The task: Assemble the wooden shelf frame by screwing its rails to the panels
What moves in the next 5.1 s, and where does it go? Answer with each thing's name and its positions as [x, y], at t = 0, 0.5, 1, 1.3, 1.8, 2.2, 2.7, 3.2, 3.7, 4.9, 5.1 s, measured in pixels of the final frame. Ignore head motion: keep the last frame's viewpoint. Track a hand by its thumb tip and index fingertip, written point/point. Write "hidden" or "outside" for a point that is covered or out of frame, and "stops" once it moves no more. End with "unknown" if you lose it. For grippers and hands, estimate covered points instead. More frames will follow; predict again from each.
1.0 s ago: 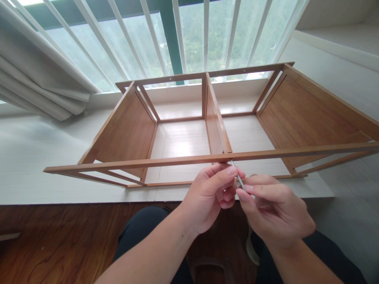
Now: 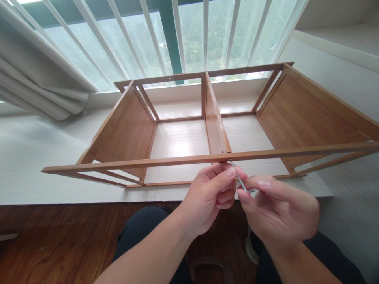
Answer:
right hand: [235, 192]/[249, 191] [237, 192]/[248, 190] [235, 195]/[244, 194] [233, 197]/[240, 200] [233, 194]/[250, 185] [235, 192]/[249, 190] [236, 192]/[244, 200] [232, 193]/[240, 198] [235, 194]/[246, 203] [234, 192]/[240, 194] [234, 192]/[238, 197]

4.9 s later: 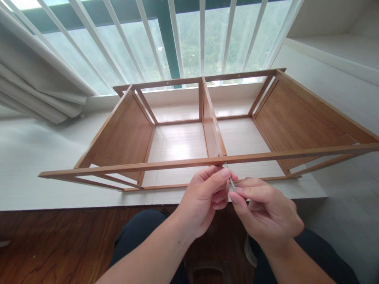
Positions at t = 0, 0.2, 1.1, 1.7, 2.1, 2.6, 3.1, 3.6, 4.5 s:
right hand: [230, 194]/[236, 197] [230, 195]/[233, 200] [232, 196]/[235, 196] [233, 195]/[242, 189] [234, 195]/[253, 187] [233, 193]/[245, 190] [233, 193]/[244, 190] [233, 193]/[245, 189] [233, 193]/[249, 187]

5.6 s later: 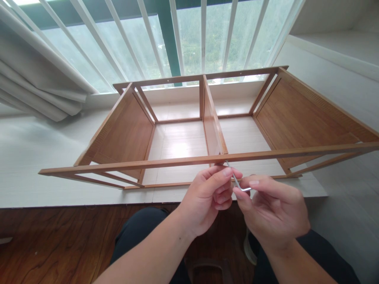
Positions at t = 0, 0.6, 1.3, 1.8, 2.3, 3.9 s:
right hand: [234, 192]/[251, 185] [234, 191]/[249, 186] [233, 191]/[249, 186] [233, 191]/[250, 187] [232, 192]/[248, 188] [231, 191]/[236, 197]

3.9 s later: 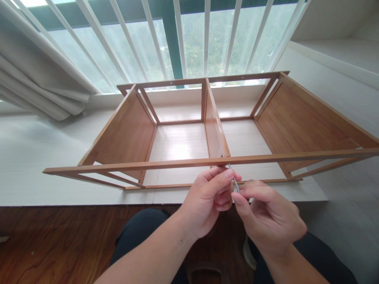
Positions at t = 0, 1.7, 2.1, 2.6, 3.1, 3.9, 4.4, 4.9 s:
right hand: [233, 194]/[238, 199] [285, 262]/[264, 255] [255, 201]/[259, 200] [241, 199]/[246, 197] [240, 201]/[237, 199] [241, 197]/[237, 200] [241, 195]/[241, 199] [237, 193]/[245, 198]

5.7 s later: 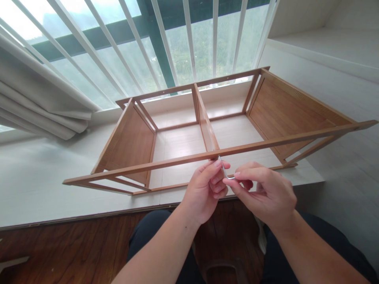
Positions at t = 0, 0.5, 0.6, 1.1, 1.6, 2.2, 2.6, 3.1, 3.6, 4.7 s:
right hand: [227, 182]/[236, 183] [225, 181]/[237, 185] [226, 181]/[237, 185] [225, 181]/[237, 187] [225, 180]/[236, 190] [225, 177]/[231, 188] [224, 178]/[229, 187] [224, 180]/[233, 186] [226, 182]/[235, 177] [228, 182]/[231, 179]

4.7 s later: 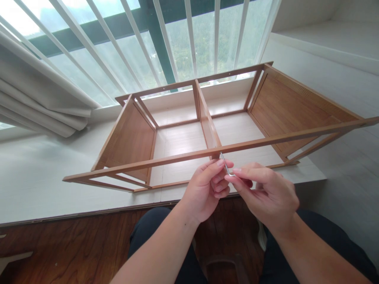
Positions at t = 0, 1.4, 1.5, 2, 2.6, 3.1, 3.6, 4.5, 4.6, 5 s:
left hand: [228, 161]/[230, 170] [227, 171]/[241, 167] [226, 171]/[242, 168] [228, 172]/[241, 174] [227, 171]/[240, 174] [226, 171]/[240, 175] [228, 170]/[240, 176] stops
right hand: [229, 179]/[233, 176] [237, 185]/[235, 176] stops

